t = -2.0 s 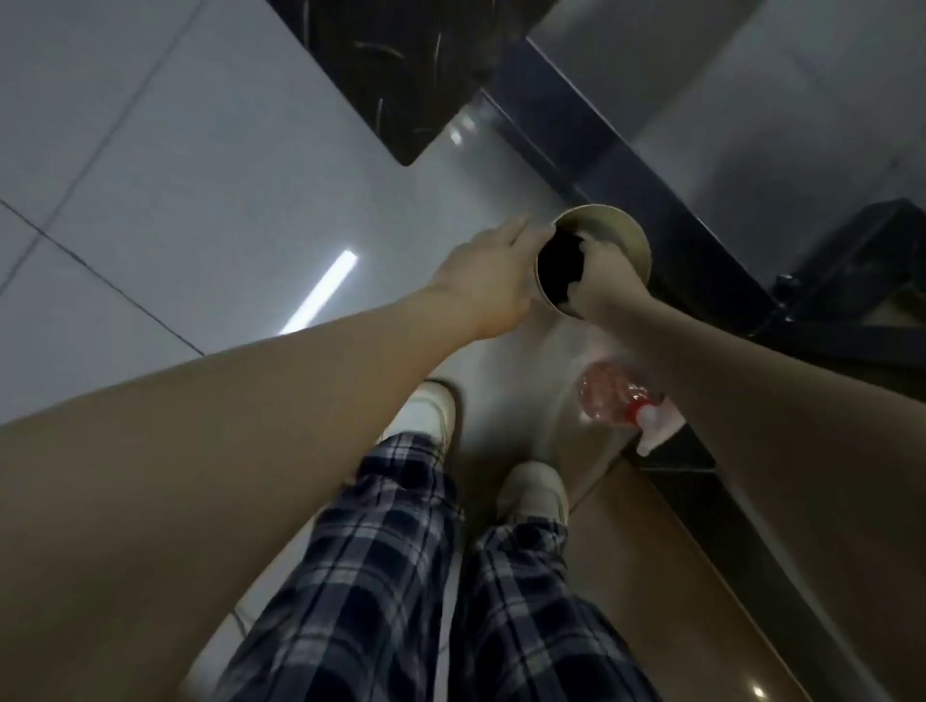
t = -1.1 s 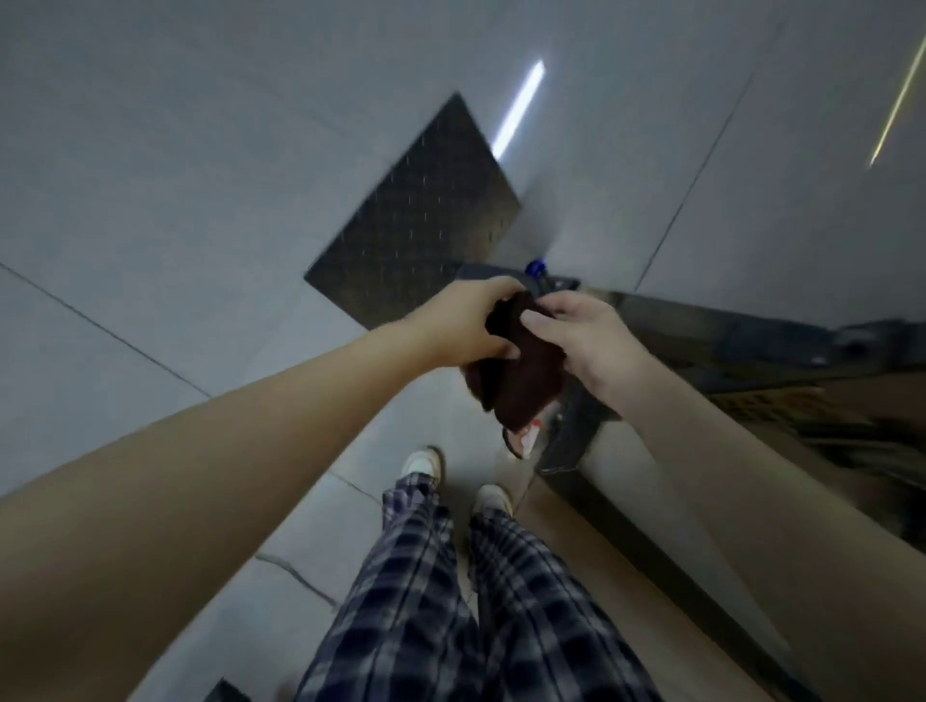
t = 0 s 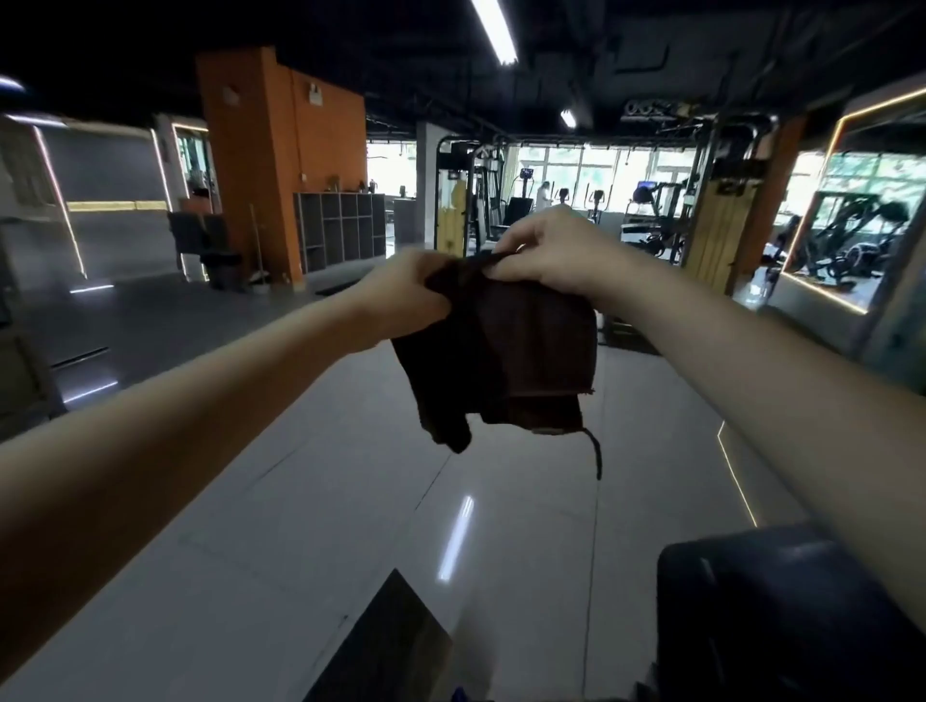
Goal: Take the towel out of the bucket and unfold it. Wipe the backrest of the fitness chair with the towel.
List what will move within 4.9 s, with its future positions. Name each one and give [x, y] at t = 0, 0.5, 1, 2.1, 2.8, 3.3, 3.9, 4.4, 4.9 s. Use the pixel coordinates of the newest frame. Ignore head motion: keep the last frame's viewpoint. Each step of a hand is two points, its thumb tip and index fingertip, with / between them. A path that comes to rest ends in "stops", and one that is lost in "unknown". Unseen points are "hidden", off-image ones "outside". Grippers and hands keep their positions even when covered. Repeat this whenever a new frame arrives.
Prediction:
dark brown towel: [499, 347] [460, 287] [506, 255] [858, 305] outside outside hidden hidden hidden
left hand: [447, 307]/[469, 295] [490, 178]/[501, 205] [502, 197]/[521, 179] [796, 255]/[802, 244] outside outside outside unknown
right hand: [483, 271]/[488, 270] [529, 238]/[525, 232] [566, 245]/[516, 259] outside unknown

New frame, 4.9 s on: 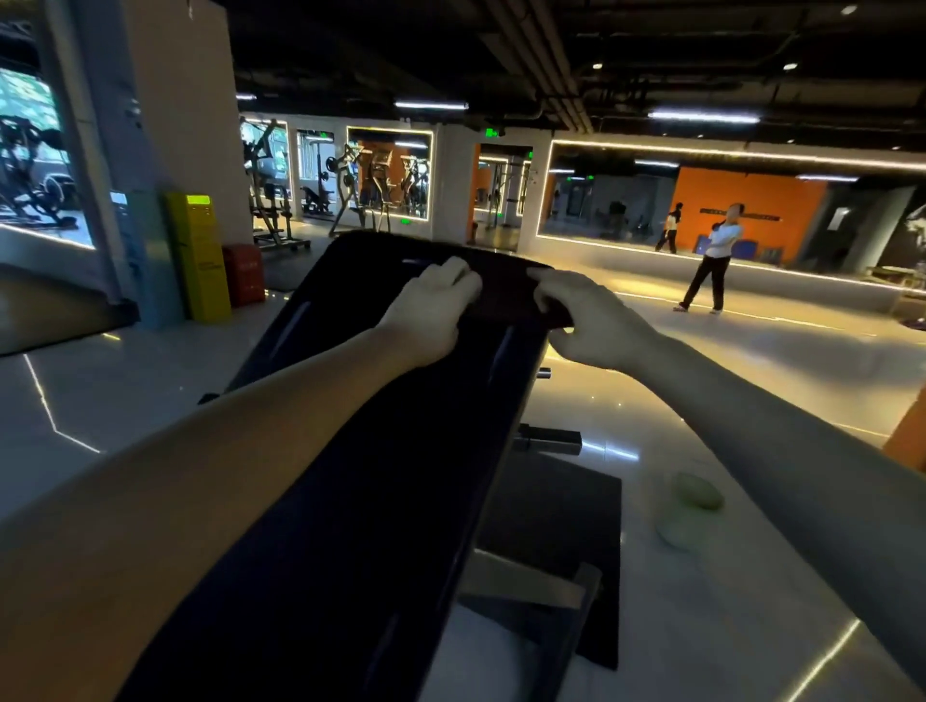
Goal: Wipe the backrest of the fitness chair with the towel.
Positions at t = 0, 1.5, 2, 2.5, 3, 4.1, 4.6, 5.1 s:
dark brown towel: [509, 297] [487, 328] [486, 318] [491, 355] [498, 273] [481, 435] [506, 299] [490, 397]
left hand: [445, 323]/[471, 297] [452, 340]/[432, 297] [452, 341]/[430, 296] [447, 342]/[433, 295] [446, 341]/[434, 296] [434, 413]/[420, 351] [432, 412]/[416, 352] [413, 415]/[415, 357]
right hand: [557, 338]/[550, 327] [488, 349]/[484, 317] [475, 313]/[464, 275] [487, 369]/[492, 319] [486, 282]/[490, 243] [457, 431]/[459, 383] [497, 304]/[497, 270] [476, 388]/[465, 348]

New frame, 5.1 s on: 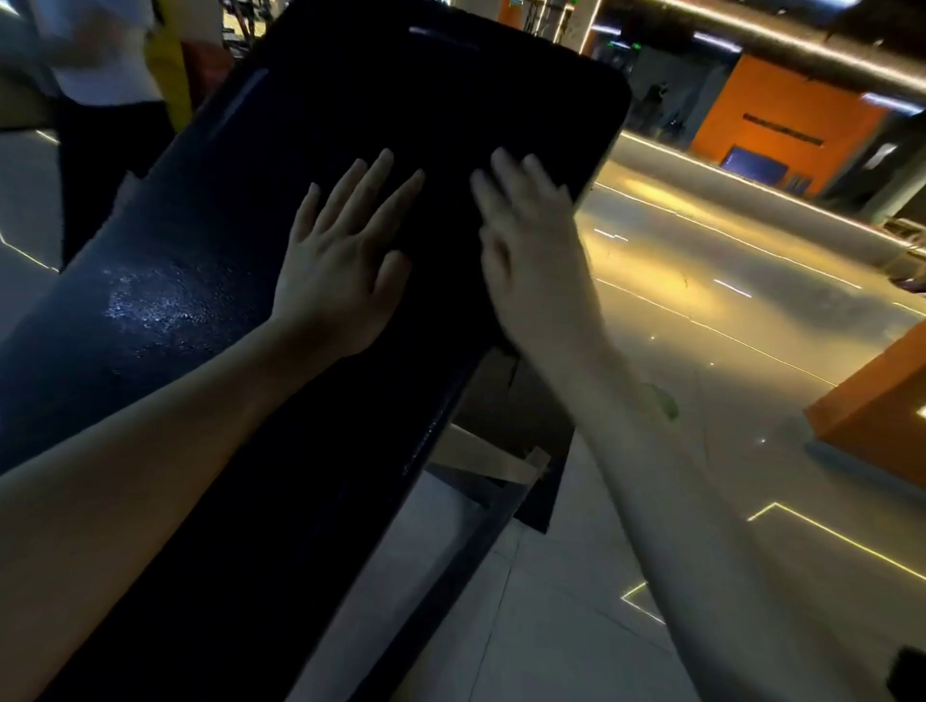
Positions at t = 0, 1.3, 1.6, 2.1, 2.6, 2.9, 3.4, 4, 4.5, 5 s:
dark brown towel: [506, 246] [451, 369] [504, 195] [485, 222] [487, 208] [487, 108] [541, 174] [414, 54] [502, 136] [390, 51]
left hand: [401, 248]/[413, 172] [403, 246]/[412, 175] [426, 203]/[427, 128] [418, 198]/[425, 129] [437, 178]/[437, 99] [439, 143]/[427, 67] [447, 136]/[425, 57] [437, 125]/[368, 44] [418, 120]/[362, 49] [406, 116]/[342, 48]
right hand: [491, 228]/[485, 172] [429, 352]/[423, 286] [515, 174]/[503, 111] [451, 228]/[476, 145] [473, 193]/[462, 106] [465, 85]/[457, 3] [512, 169]/[496, 94] [377, 10]/outside [482, 106]/[456, 57] outside

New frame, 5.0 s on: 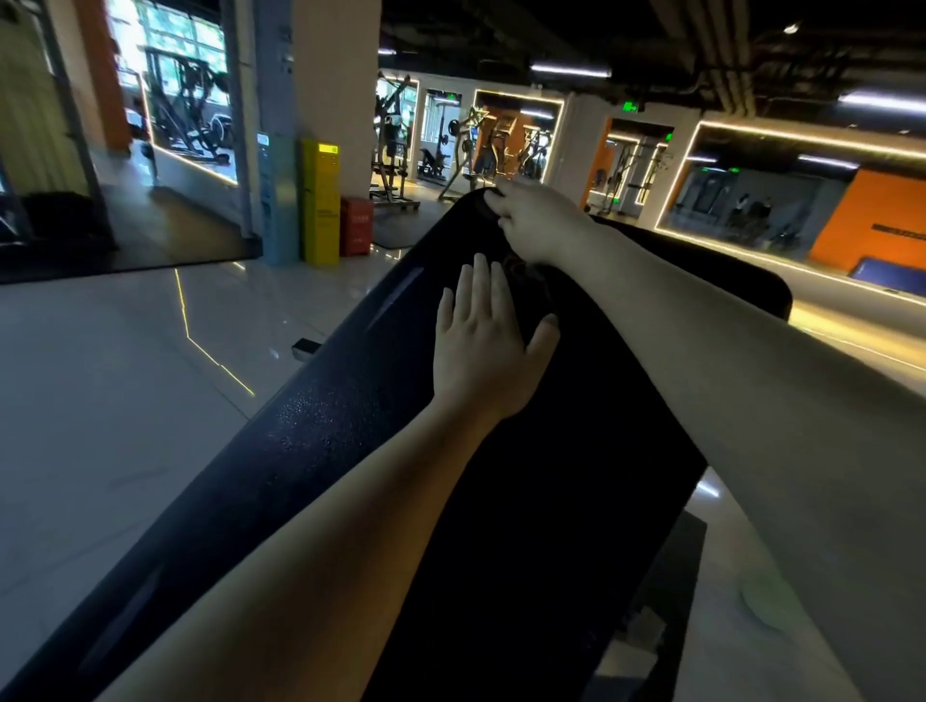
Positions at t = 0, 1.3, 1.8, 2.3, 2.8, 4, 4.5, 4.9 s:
dark brown towel: [525, 246] [583, 296] [577, 300] [570, 304] [475, 265] [506, 260] [547, 397] [515, 283]
left hand: [543, 311]/[489, 255] [520, 311]/[485, 261] unknown
right hand: [503, 213]/[486, 182] [561, 269]/[528, 234] unknown

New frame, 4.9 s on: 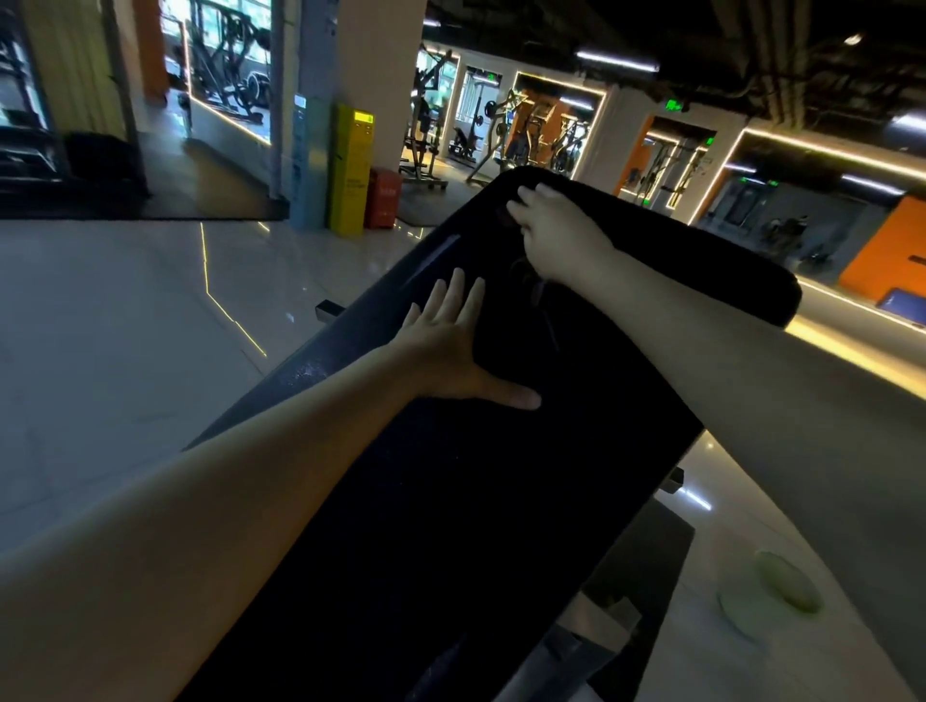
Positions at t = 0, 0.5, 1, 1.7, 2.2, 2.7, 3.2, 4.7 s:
dark brown towel: [543, 258] [522, 339] [566, 266] [539, 378] [544, 340] [600, 368] [501, 378] [499, 308]
left hand: [531, 409]/[484, 276] [526, 402]/[468, 287] [513, 425]/[459, 294] [493, 442]/[429, 312] [491, 441]/[428, 312] [476, 453]/[425, 316] [479, 450]/[425, 317] [479, 444]/[411, 316]
right hand: [532, 224]/[510, 188] [511, 306]/[480, 274] [559, 238]/[539, 201] [524, 350]/[477, 320] [536, 313]/[523, 257] [592, 333]/[556, 291] [497, 340]/[459, 297] [484, 285]/[468, 241]

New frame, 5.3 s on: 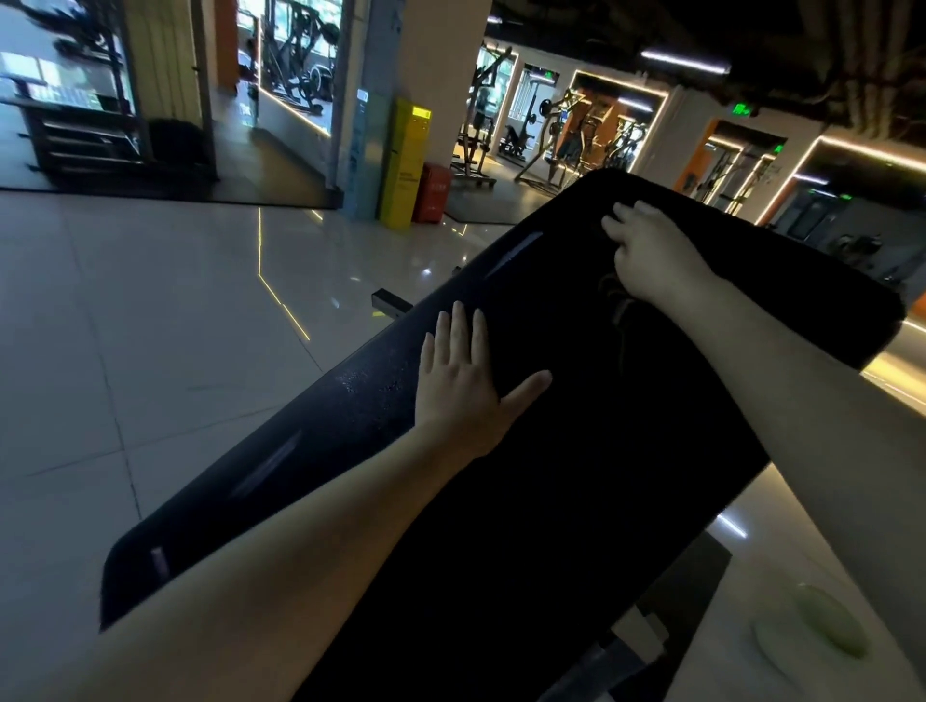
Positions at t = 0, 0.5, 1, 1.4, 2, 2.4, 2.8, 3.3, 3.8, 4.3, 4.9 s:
dark brown towel: [634, 272] [574, 277] [579, 291] [542, 268] [571, 315] [527, 271] [605, 381] [528, 272] [642, 380] [631, 316] [683, 497]
left hand: [545, 374]/[477, 303] [536, 369]/[470, 304] [541, 369]/[472, 304] [535, 369]/[471, 302] [537, 370]/[470, 302] [537, 369]/[471, 304] [534, 369]/[469, 307] [539, 367]/[469, 303] [527, 368]/[469, 307] [525, 366]/[469, 305] [586, 372]/[570, 302]
right hand: [626, 239]/[608, 208] [568, 246]/[540, 219] [555, 263]/[539, 235] [535, 240]/[519, 217] [547, 279]/[530, 251] [518, 248]/[499, 226] [577, 341]/[547, 309] [519, 254]/[499, 224] [621, 337]/[596, 299] [625, 283]/[617, 238] [658, 440]/[636, 376]

